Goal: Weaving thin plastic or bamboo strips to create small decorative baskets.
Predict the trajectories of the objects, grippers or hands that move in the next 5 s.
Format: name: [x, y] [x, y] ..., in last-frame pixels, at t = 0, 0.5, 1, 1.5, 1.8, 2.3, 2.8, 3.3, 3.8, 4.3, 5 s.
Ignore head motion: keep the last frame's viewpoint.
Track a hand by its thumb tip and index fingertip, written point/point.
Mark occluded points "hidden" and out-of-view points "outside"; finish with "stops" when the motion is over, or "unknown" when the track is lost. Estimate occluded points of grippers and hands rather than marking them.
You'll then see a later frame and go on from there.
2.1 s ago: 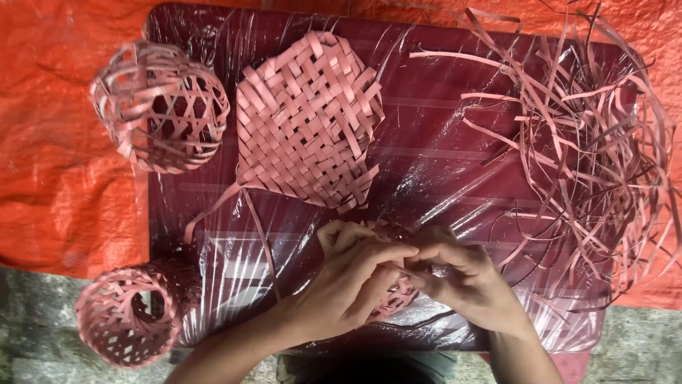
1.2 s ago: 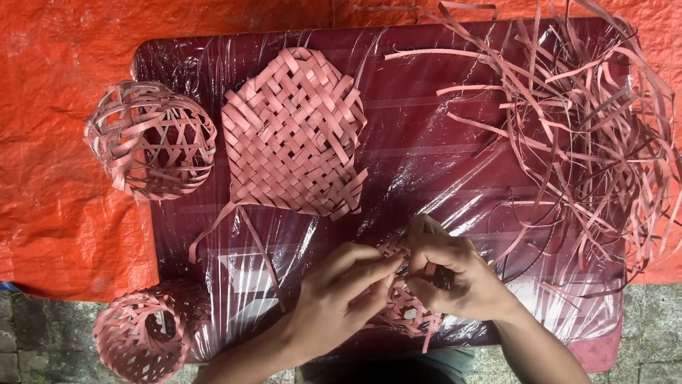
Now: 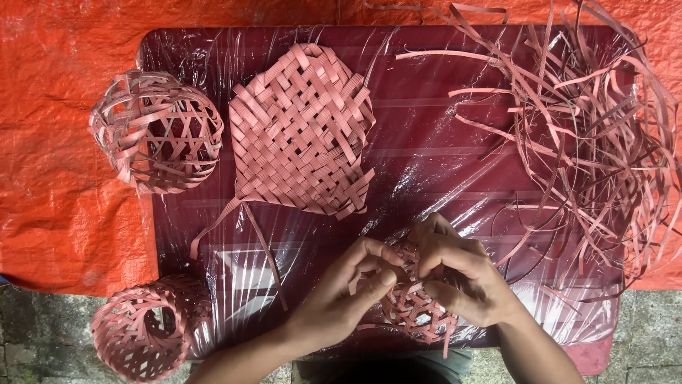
small pink woven basket: [417, 293] [420, 292] [409, 295] [439, 302] [441, 315] [398, 272] [391, 273] [392, 261] [394, 266] [400, 263] [394, 257]
left hand: [392, 279]/[400, 269] [404, 304]/[401, 275] [399, 320]/[406, 308] [390, 330]/[401, 259] [401, 338]/[404, 300] [390, 313]/[382, 280] [407, 312]/[409, 277] [402, 288]/[401, 279] [388, 275]/[386, 255] [397, 261]/[399, 253] [399, 276]/[399, 261]
right hand: [427, 288]/[429, 287] [429, 282]/[433, 288] [431, 287]/[430, 283] [508, 287]/[482, 282] [503, 294]/[474, 286] [438, 280]/[434, 282] [424, 279]/[423, 275] [417, 281]/[425, 278] [411, 266]/[413, 271] [416, 264]/[424, 267] [413, 265]/[417, 268]

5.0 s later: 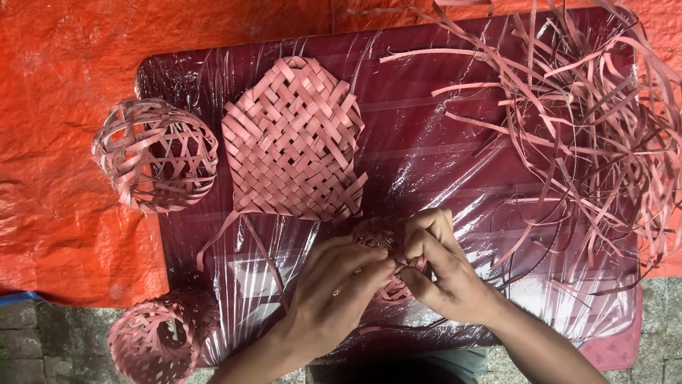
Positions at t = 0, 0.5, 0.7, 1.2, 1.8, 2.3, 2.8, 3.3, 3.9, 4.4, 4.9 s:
small pink woven basket: [385, 260] [386, 262] [385, 262] [387, 264] [388, 262] [386, 260] [389, 261] [395, 269] [402, 283] [402, 291] [403, 299]
left hand: [390, 278]/[386, 265] [382, 275]/[386, 261] [376, 283]/[380, 274] [377, 284]/[383, 282] [385, 280]/[393, 257] [391, 283]/[393, 258] [383, 280]/[381, 271] [395, 302]/[396, 267] [386, 314]/[383, 292] [386, 322]/[379, 299] [380, 323]/[380, 307]
right hand: [407, 266]/[410, 269] [405, 274]/[410, 269] [406, 276]/[411, 272] [409, 278]/[414, 275] [413, 267]/[407, 265] [411, 276]/[404, 264] [412, 271]/[410, 268] [415, 269]/[409, 261] [546, 142]/[546, 129] [568, 172]/[563, 164] [493, 216]/[480, 200]

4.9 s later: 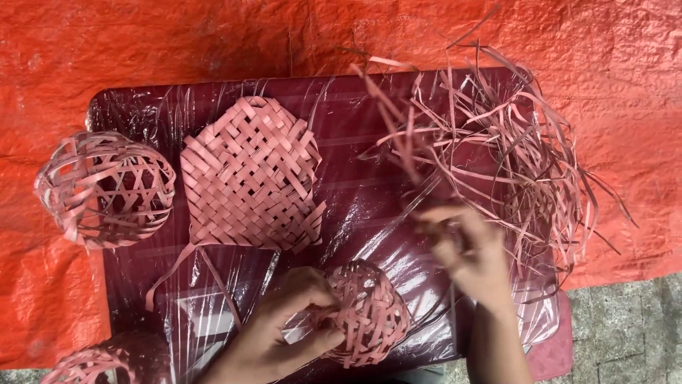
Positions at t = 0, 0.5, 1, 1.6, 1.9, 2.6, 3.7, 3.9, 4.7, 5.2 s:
small pink woven basket: [361, 313] [333, 324] [276, 325] [242, 325] [237, 328] [326, 326] hidden hidden [335, 282] [341, 289]
single thin pink strip: hidden hidden hidden [543, 185] [482, 215] hidden [307, 291] [386, 286] [416, 208] [417, 213]
left hand: [341, 337]/[340, 322] [285, 326]/[295, 303] [210, 317]/[242, 277] [186, 307]/[227, 270] [184, 307]/[218, 269] [285, 320]/[282, 305] outside outside [327, 300]/[322, 291] [336, 309]/[330, 298]
right hand: [436, 232]/[423, 219] [417, 222]/[414, 206] [458, 200]/[457, 194] [536, 194]/[554, 179] [479, 198]/[504, 180] [400, 231]/[400, 223] [334, 299]/[330, 301] [418, 300]/[411, 284] [390, 270]/[392, 257] [385, 270]/[390, 259]

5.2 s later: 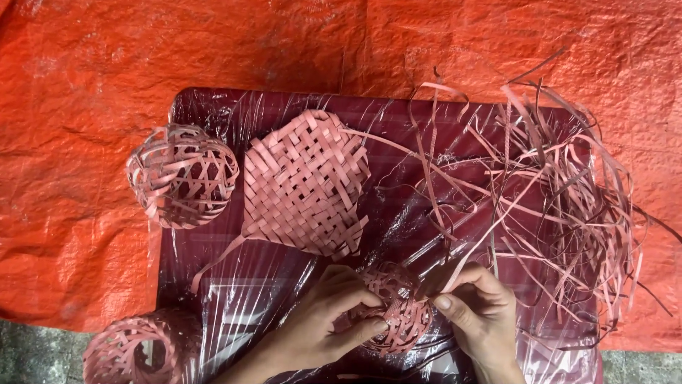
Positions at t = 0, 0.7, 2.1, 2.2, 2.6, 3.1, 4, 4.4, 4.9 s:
small pink woven basket: [390, 308] [393, 315] [384, 306] [386, 306] [384, 292] [379, 294] stops
single thin pink strip: [476, 245] [469, 247] [465, 262] [471, 257] [481, 270] [466, 254] [433, 239] stops
left hand: [384, 328]/[377, 316] [387, 340]/[378, 323] [383, 330]/[384, 314] [385, 331]/[391, 308] [379, 331]/[372, 307] [377, 326]/[376, 312] [377, 329]/[374, 317] [378, 329]/[375, 319] [377, 324]/[376, 311]
right hand: [436, 297]/[443, 287] [428, 308]/[435, 296] [406, 324]/[410, 311] [407, 322]/[413, 310] [409, 318]/[416, 307] [400, 311]/[407, 300] [394, 309]/[399, 300] [394, 309]/[399, 301] [397, 304]/[404, 297]

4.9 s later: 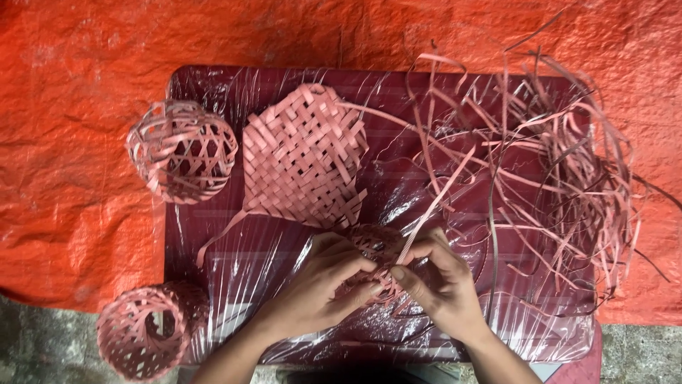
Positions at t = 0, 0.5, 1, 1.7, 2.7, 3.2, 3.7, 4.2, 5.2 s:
small pink woven basket: [374, 265] [377, 260] [386, 262] [390, 274] [400, 274] [392, 272] [386, 279] [374, 282] [387, 277]
single thin pink strip: [433, 207] [445, 207] [485, 204] [422, 221] [421, 225] [420, 224] [416, 222] [400, 223] [409, 218]
left hand: [377, 293]/[376, 282] [380, 287]/[383, 262] [380, 284]/[387, 263] [379, 287]/[385, 275] [383, 297]/[387, 276] [383, 300]/[384, 275] [379, 298]/[382, 276] [376, 296]/[377, 285] [375, 289]/[386, 265]
right hand: [397, 276]/[403, 269] [403, 270]/[407, 262] [454, 254]/[456, 247] [426, 274]/[426, 263] [411, 289]/[411, 282] [403, 288]/[398, 274] [405, 278]/[395, 277] [396, 287]/[393, 280] [407, 269]/[398, 257]

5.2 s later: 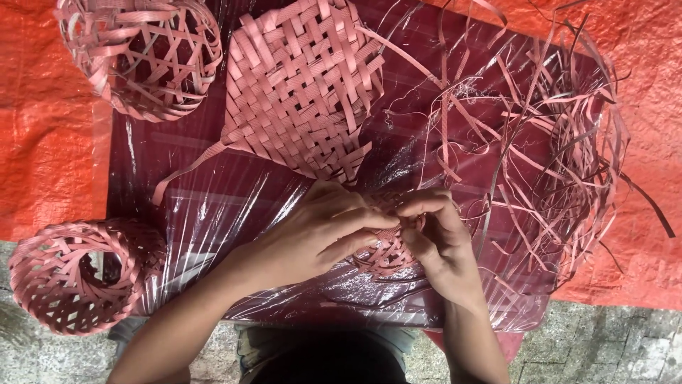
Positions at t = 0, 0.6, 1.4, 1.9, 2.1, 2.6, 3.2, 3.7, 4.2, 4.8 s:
small pink woven basket: [387, 237] [392, 233] [389, 231] [390, 229] [389, 228] [392, 228] [390, 226] [393, 223] [388, 222] [395, 215]
single thin pink strip: [422, 176] [427, 175] [425, 181] [423, 183] [424, 181] [430, 182] [430, 182] [432, 181] [435, 167] [440, 166]
left hand: [370, 248]/[390, 225] [370, 256]/[392, 220] [372, 246]/[390, 222] [375, 249]/[396, 238] [373, 248]/[397, 236] [375, 250]/[396, 234] [392, 252]/[394, 235] [387, 247]/[390, 234] [387, 258]/[395, 247] [389, 256]/[381, 243]
right hand: [408, 231]/[403, 217] [414, 235]/[411, 226] [398, 240]/[415, 230] [413, 246]/[413, 247] [421, 242]/[416, 246] [410, 246]/[414, 241] [406, 242]/[407, 238] [398, 246]/[403, 243] [410, 239]/[400, 223] [409, 234]/[401, 234]

